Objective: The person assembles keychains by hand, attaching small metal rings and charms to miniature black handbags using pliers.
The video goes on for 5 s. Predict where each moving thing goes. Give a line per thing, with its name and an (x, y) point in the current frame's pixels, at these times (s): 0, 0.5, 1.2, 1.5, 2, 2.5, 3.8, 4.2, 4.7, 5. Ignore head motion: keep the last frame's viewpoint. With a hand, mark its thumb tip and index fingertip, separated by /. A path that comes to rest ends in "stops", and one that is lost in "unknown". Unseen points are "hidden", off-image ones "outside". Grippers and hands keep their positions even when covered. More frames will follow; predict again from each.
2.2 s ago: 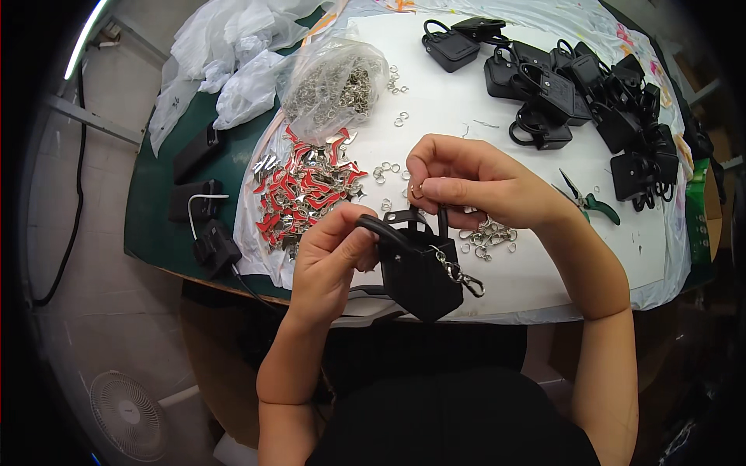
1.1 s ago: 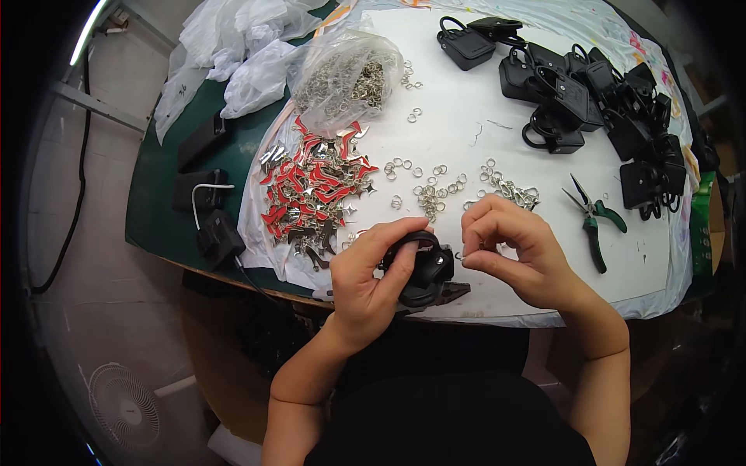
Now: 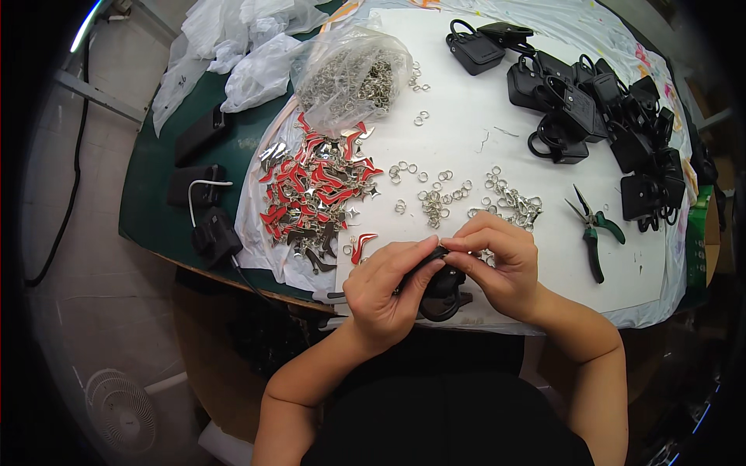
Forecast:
miniature black handbag: (437, 283) (444, 282) (439, 275) (431, 285) (424, 253) (426, 261) (457, 280) (458, 278) (447, 264) (444, 267)
large grey-handled pliers: (420, 305) (420, 305) (420, 305) (420, 305) (420, 305) (420, 305) (400, 311) (402, 309) (392, 293) (385, 297)
green needle-nose pliers: (591, 223) (591, 223) (591, 223) (591, 223) (591, 223) (591, 223) (591, 223) (591, 223) (591, 223) (574, 265)
metal ring with charm: (443, 248) (445, 251) (447, 254) (448, 256) (454, 263) (453, 267) (479, 317) (475, 320) (473, 295) (467, 302)
left hand: (432, 260)/(433, 235) (438, 264)/(440, 242) (441, 258)/(440, 232) (443, 273)/(435, 246) (436, 273)/(436, 270) (435, 290)/(418, 276) (367, 336)/(352, 305) (353, 318)/(345, 299) (386, 320)/(355, 265) (380, 327)/(349, 266)
right hand: (446, 260)/(445, 244) (450, 261)/(452, 248) (448, 252)/(445, 237) (462, 268)/(449, 252) (456, 268)/(465, 260) (462, 273)/(467, 265) (483, 318)/(493, 307) (481, 318)/(487, 308) (590, 251)/(613, 215) (573, 291)/(582, 255)

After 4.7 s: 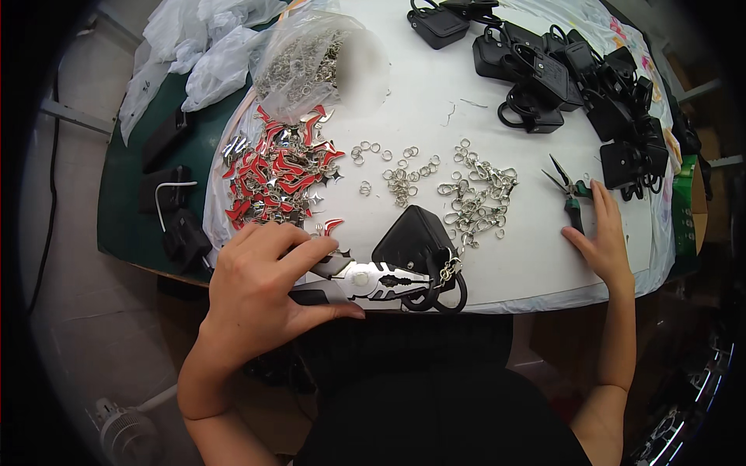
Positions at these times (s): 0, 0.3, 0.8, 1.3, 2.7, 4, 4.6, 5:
miniature black handbag: (415, 245) (411, 248) (393, 255) (391, 249) (432, 281) hidden hidden hidden
large grey-handled pliers: (356, 281) (348, 286) (332, 295) (328, 293) (386, 291) stops
green needle-nose pliers: (574, 192) (554, 236) (508, 296) (504, 299) (549, 255) (565, 204) stops
metal ring with charm: (445, 275) (440, 283) (425, 292) (429, 284) (461, 271) hidden hidden hidden
small metal ring: hidden hidden hidden hidden hidden hidden (469, 169) (512, 155)
left hand: (356, 310)/(316, 255) (350, 317)/(310, 256) (339, 321)/(292, 267) (343, 310)/(284, 257) (437, 317)/(437, 246) (226, 383)/(203, 339) (430, 134)/(428, 114) (442, 137)/(445, 124)
right hand: (572, 221)/(593, 182) (556, 263)/(562, 224) (518, 320)/(529, 260) (504, 337)/(516, 272) (554, 301)/(550, 238) (418, 149)/(421, 144) (482, 172)/(473, 170) (518, 154)/(509, 150)

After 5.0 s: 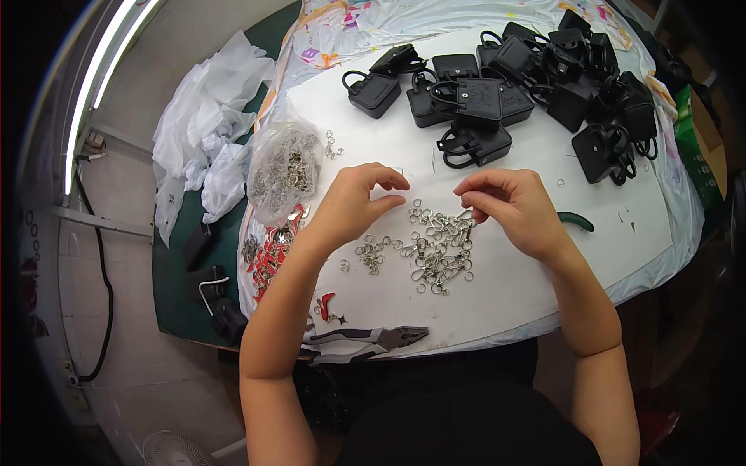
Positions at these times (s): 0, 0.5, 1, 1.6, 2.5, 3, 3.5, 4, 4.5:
miniature black handbag: (478, 100) (478, 100) (478, 100) (478, 100) (369, 299) (354, 320) (350, 323) (345, 320) (345, 312)
small metal ring: (463, 199) (461, 195) (433, 221) (473, 165) (413, 295) (394, 307) (384, 309) hidden hidden
silver swivel clasp: hidden (436, 221) (425, 197) (474, 173) hidden hidden hidden hidden hidden
left hand: (402, 201)/(403, 187) (431, 224)/(432, 219) (414, 208)/(414, 208) (437, 104)/(429, 120) (348, 237)/(376, 243) (356, 288)/(363, 274) (337, 273)/(357, 271) (344, 282)/(345, 271) (356, 299)/(343, 283)
right hand: (467, 196)/(460, 194) (464, 196)/(460, 191) (442, 223)/(440, 219) (474, 175)/(477, 171) (417, 298)/(419, 290) (398, 309)/(393, 303) (393, 317)/(375, 301) (385, 313)/(376, 306) (391, 302)/(388, 296)

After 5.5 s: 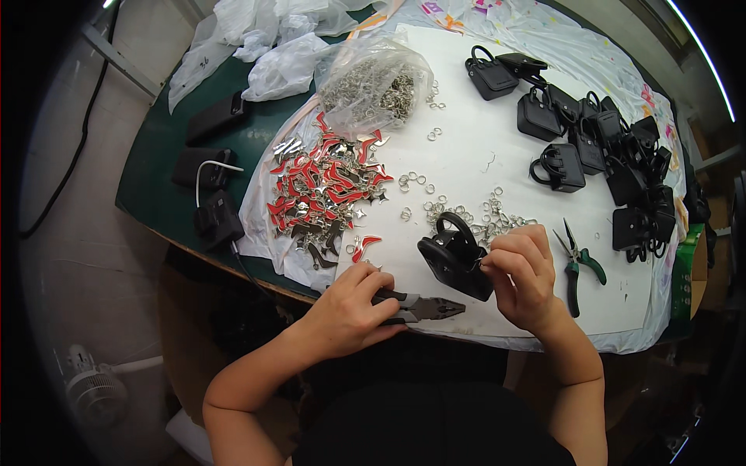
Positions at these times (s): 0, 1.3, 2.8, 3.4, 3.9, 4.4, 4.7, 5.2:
miniature black handbag: (456, 263) (454, 272) (439, 295) (439, 295) (453, 282) (448, 301) (419, 280) (429, 264)
large grey-handled pliers: (406, 308) (401, 277) (364, 285) (367, 285) (359, 273) (413, 312) stops
green needle-nose pliers: (576, 259) (576, 259) (516, 309) (520, 310) (537, 297) (534, 309) (560, 269) (582, 254)
small metal ring: (479, 261) (462, 282) (440, 297) (444, 294) (465, 284) (471, 314) (454, 279) hidden
silver swivel clasp: hidden hidden (450, 278) (454, 279) (477, 272) (481, 296) (465, 278) (456, 270)
left hand: (395, 328)/(386, 308) (337, 289)/(334, 278) (317, 301)/(337, 258) (312, 290)/(336, 245) (337, 304)/(323, 253) (428, 333)/(421, 278) (428, 303)/(420, 255) (391, 257)/(388, 215)
right hand: (480, 264)/(489, 260) (462, 286)/(470, 282) (527, 327)/(542, 273) (516, 340)/(529, 288) (533, 318)/(548, 271) (525, 323)/(542, 277) (551, 293)/(566, 255) (485, 220)/(486, 207)

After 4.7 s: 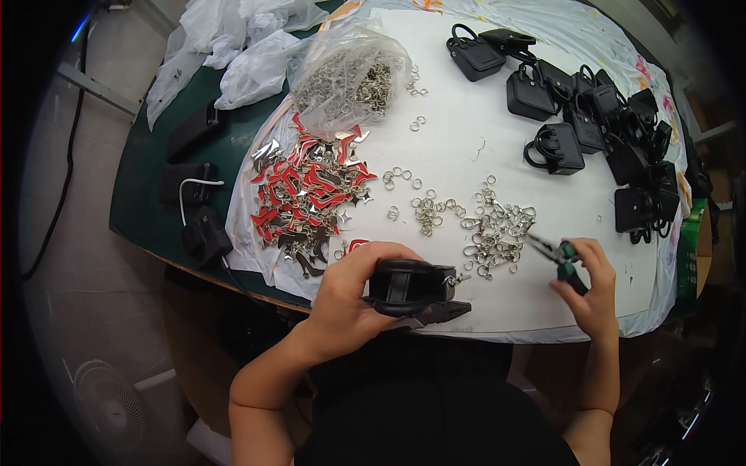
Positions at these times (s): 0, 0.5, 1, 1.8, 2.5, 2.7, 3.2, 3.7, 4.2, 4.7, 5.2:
miniature black handbag: (410, 288) (419, 271) (419, 271) (419, 271) (419, 271) (419, 271) (421, 262) (419, 298) (428, 306) (431, 313) (431, 316)
green needle-nose pliers: (562, 259) (585, 243) stops
red high-heel charm: hidden hidden (357, 174) (345, 157) (367, 200) (468, 215) hidden hidden hidden hidden hidden
small metal ring: hidden hidden (436, 193) (398, 223) (430, 217) (464, 205) (464, 276) (441, 287) (438, 279) hidden hidden
left hand: (423, 307)/(411, 258) (382, 261)/(374, 218) (351, 176)/(353, 163) (308, 131)/(317, 136) (309, 175)/(310, 154) (405, 304)/(389, 274) (403, 256)/(381, 234) (428, 276)/(429, 262) (433, 292)/(433, 267) (435, 297)/(431, 276) (440, 308)/(435, 284)
right hand: (553, 284)/(568, 244) (480, 214)/(479, 200) (440, 192)/(441, 186) (409, 227)/(402, 214) (439, 227)/(439, 211) (467, 216)/(469, 207) (462, 289)/(467, 273) (444, 300)/(448, 290) (442, 286)/(441, 273) (442, 290)/(441, 277) (447, 301)/(445, 286)

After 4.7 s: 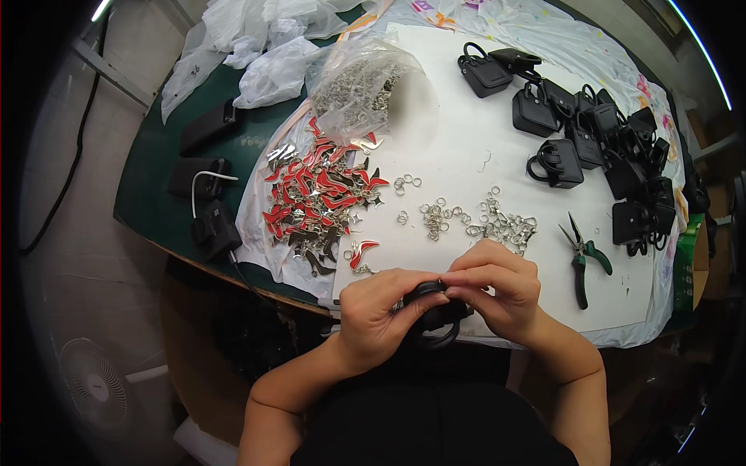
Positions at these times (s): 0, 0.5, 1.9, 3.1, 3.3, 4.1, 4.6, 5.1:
miniature black handbag: (436, 312) (436, 315) (457, 280) (447, 289) (438, 276) (426, 282) (422, 268) (427, 279)
large grey-handled pliers: (413, 323) (413, 323) (363, 328) (389, 308) (382, 297) (366, 300) (370, 301) (372, 306)
green needle-nose pliers: (582, 250) (582, 250) (582, 250) (582, 250) (582, 250) (520, 317) (516, 321) (524, 320)
red high-heel charm: hidden hidden hidden (484, 296) (478, 280) (467, 293) (461, 297) (464, 303)
small metal ring: hidden hidden (481, 314) (463, 323) (456, 308) (439, 317) (449, 308) (451, 315)
left hand: (440, 297)/(437, 276) (444, 308)/(440, 284) (350, 352)/(327, 334) (358, 321)/(346, 291) (361, 309)/(352, 273) (359, 310)/(336, 274) (360, 305)/(343, 271) (350, 314)/(343, 280)
right hand: (447, 290)/(446, 277) (451, 301)/(450, 286) (476, 312)/(491, 302) (509, 305)/(533, 263) (575, 284)/(605, 244) (520, 343)/(541, 282) (504, 350)/(523, 300) (515, 347)/(531, 295)

